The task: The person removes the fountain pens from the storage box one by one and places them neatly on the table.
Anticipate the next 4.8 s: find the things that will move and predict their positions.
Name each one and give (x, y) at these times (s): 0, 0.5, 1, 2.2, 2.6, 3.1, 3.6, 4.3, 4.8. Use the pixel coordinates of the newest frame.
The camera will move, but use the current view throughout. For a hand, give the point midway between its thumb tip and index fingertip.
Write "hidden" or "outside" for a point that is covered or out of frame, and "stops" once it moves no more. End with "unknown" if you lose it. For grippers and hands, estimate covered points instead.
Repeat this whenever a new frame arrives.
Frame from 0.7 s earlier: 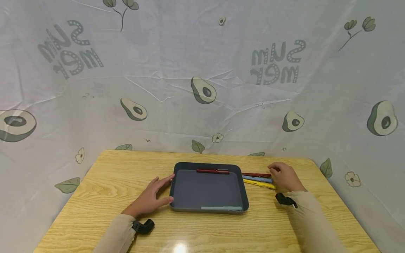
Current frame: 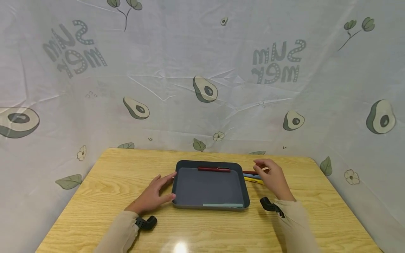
pale teal fountain pen: (223, 205) (223, 205) (223, 205) (223, 205) (214, 201) (210, 200) (209, 187) (214, 176) (217, 173)
right hand: (257, 164) (250, 167) (250, 167) (228, 200) (222, 200) (227, 201) (224, 187) (230, 177) (233, 174)

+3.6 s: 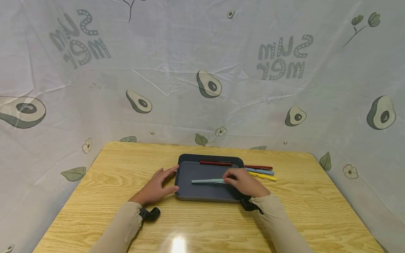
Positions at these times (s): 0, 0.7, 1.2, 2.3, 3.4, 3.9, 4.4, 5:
pale teal fountain pen: (212, 181) (217, 171) (220, 168) (241, 157) (257, 163) stops
right hand: (227, 181) (233, 171) (236, 169) (257, 161) (269, 163) (267, 162) (259, 158) (232, 165)

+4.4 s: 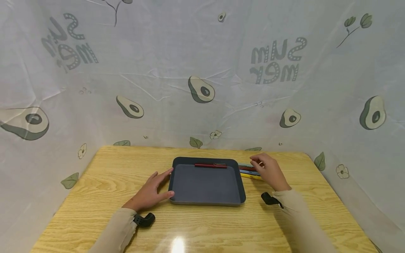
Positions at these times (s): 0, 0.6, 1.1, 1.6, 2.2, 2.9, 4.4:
dark red fountain pen: (211, 166) (211, 166) (211, 166) (212, 169) (214, 172) (213, 173) (224, 178)
right hand: (254, 160) (227, 168) (227, 168) (227, 173) (226, 177) (227, 175) (239, 180)

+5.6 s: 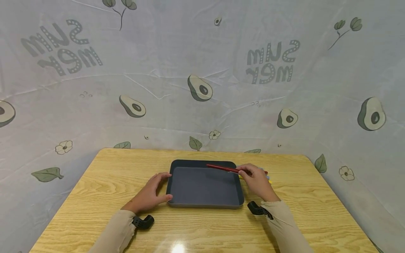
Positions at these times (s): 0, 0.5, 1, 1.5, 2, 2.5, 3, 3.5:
dark red fountain pen: (226, 169) (228, 165) (232, 161) (243, 163) (252, 177) (254, 182) (252, 186) (253, 186)
right hand: (241, 170) (243, 167) (247, 165) (259, 169) (269, 182) (270, 185) (266, 190) (268, 187)

